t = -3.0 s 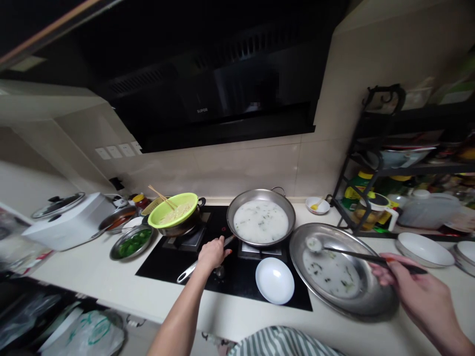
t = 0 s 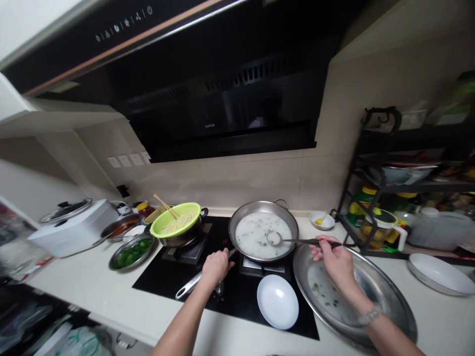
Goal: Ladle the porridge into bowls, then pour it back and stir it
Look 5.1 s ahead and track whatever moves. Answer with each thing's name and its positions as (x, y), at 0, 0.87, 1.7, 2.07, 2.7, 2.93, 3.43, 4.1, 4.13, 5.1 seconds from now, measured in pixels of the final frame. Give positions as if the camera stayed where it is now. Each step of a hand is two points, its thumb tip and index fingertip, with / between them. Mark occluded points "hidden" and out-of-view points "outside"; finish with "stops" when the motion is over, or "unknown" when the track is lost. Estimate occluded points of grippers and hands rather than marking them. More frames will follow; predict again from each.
metal ladle with dark handle: (298, 240) (362, 270) (335, 248) (294, 241) (300, 242) (303, 240) (319, 242) (369, 291) (367, 290) (292, 244)
right hand: (318, 236)/(319, 238) (395, 277)/(396, 274) (365, 259)/(362, 256) (309, 247)/(306, 244) (321, 239)/(323, 239) (325, 237)/(327, 238) (347, 240)/(347, 241) (393, 311)/(390, 300) (391, 316)/(387, 303) (305, 245)/(303, 243)

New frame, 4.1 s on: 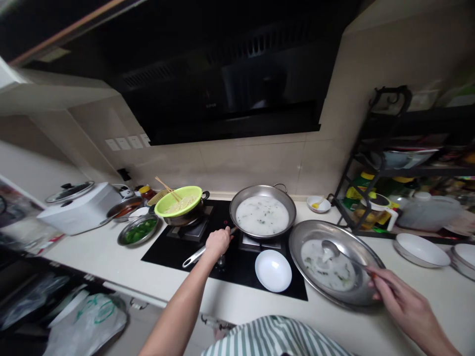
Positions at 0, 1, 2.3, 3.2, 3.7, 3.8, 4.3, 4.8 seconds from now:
metal ladle with dark handle: (353, 261) (289, 223) (297, 223) (303, 224) (330, 225) (337, 230) (360, 251) hidden
right hand: (372, 280)/(370, 271) (301, 223)/(299, 222) (316, 220)/(317, 220) (320, 220)/(323, 221) (347, 224)/(348, 222) (362, 232)/(364, 230) (390, 285)/(387, 271) unknown

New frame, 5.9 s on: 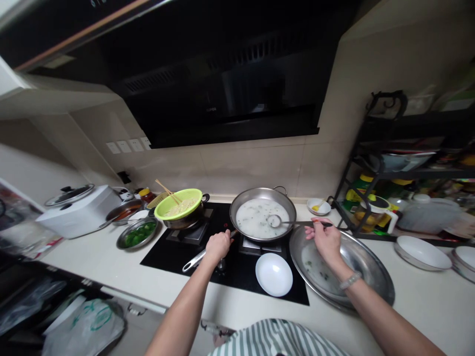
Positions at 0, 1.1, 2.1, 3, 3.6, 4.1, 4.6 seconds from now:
metal ladle with dark handle: (295, 222) (299, 224) (342, 232) (311, 225) (294, 221) (298, 224) (312, 225)
right hand: (312, 218)/(313, 220) (318, 219)/(318, 220) (370, 233)/(371, 232) unknown

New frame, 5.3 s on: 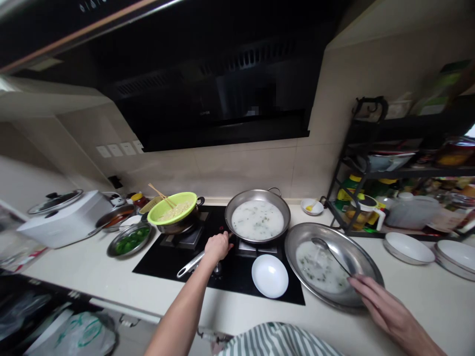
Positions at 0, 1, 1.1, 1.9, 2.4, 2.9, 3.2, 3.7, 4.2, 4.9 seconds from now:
metal ladle with dark handle: (341, 263) (283, 219) (286, 221) (292, 223) (293, 217) (290, 222) (292, 220) (292, 219) (299, 221) (342, 260)
right hand: (359, 296)/(353, 282) (298, 216)/(297, 218) (302, 215)/(302, 218) (308, 216)/(309, 217) (309, 212)/(309, 213) (306, 214)/(308, 216) (307, 213)/(308, 215) (306, 213)/(307, 214) (320, 218)/(322, 218) (363, 286)/(362, 272)

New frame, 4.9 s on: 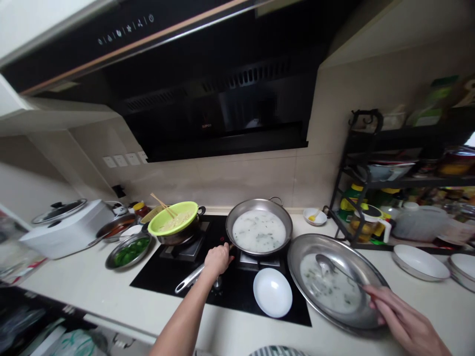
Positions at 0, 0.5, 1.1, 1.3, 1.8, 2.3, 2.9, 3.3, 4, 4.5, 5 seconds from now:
metal ladle with dark handle: (348, 275) (316, 232) (289, 233) (292, 232) (293, 235) (294, 235) (296, 235) (299, 234) (353, 275) (346, 250) (288, 241)
right hand: (373, 305)/(371, 288) (337, 237)/(335, 234) (303, 228)/(302, 230) (306, 227)/(307, 228) (310, 229)/(311, 230) (312, 228)/(314, 229) (314, 230)/(316, 232) (318, 229)/(320, 231) (374, 290)/(369, 281) (376, 257)/(377, 258) (302, 239)/(300, 239)

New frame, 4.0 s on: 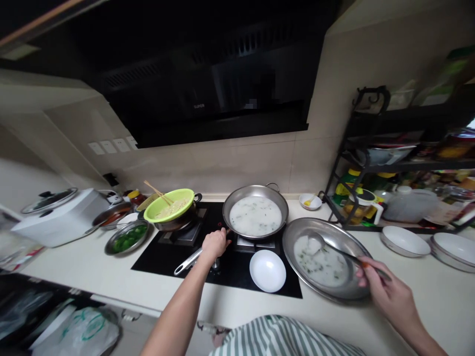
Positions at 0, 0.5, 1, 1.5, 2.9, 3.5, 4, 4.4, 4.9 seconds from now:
metal ladle with dark handle: (344, 254) (339, 232) (284, 224) (287, 221) (290, 219) (296, 219) (344, 243) (347, 247) (291, 220)
right hand: (362, 267)/(358, 259) (367, 238)/(367, 239) (297, 223)/(295, 223) (305, 216)/(306, 217) (307, 214)/(309, 215) (318, 214)/(320, 216) (368, 245)/(369, 244) (366, 263)/(364, 256) (304, 222)/(302, 221)

